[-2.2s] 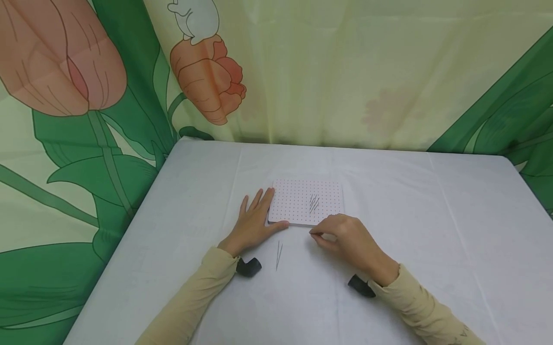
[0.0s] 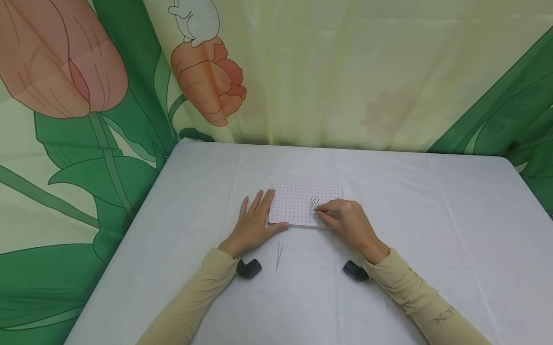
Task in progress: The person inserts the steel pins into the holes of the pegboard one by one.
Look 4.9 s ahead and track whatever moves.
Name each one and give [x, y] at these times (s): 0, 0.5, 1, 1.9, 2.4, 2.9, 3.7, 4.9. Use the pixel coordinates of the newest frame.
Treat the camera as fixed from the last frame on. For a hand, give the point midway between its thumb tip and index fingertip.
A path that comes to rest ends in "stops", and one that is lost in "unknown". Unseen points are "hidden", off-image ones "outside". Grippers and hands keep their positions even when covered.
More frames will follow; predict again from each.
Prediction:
right hand: [320, 214] [320, 216] [317, 223] [288, 252] [284, 255] [282, 259] [289, 258] [294, 251]

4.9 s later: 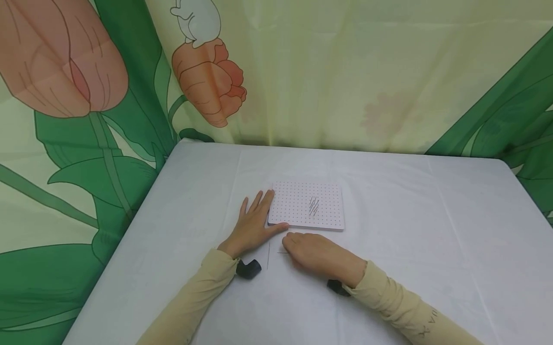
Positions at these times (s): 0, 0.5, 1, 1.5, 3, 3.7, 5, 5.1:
thin steel pin: [286, 253] [289, 253] [299, 244] [309, 229] [315, 215] [314, 215] [312, 216] hidden
right hand: [294, 252] [295, 252] [300, 246] [311, 231] [316, 219] [315, 218] [313, 224] [311, 226]

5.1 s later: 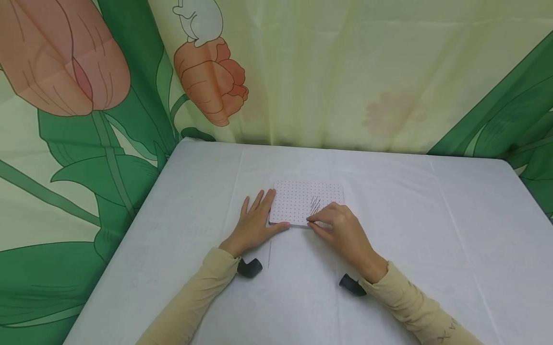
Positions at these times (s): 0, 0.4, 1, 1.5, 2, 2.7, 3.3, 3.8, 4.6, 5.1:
thin steel pin: [270, 254] [270, 254] [270, 254] [269, 256] [276, 257] [280, 260] [283, 256] [287, 250] [299, 239] [312, 227]
right hand: [312, 225] [297, 234] [279, 253] [275, 258] [281, 258] [286, 253] [291, 254] [294, 252] [301, 241] [315, 229]

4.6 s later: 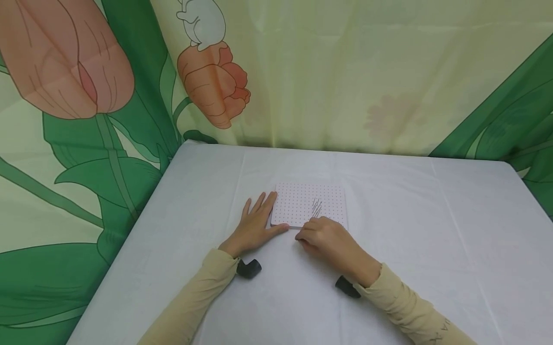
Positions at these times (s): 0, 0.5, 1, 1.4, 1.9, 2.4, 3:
thin steel pin: [301, 241] [314, 229] [323, 217] [324, 214] [321, 215] stops
right hand: [303, 243] [317, 231] [324, 221] stops

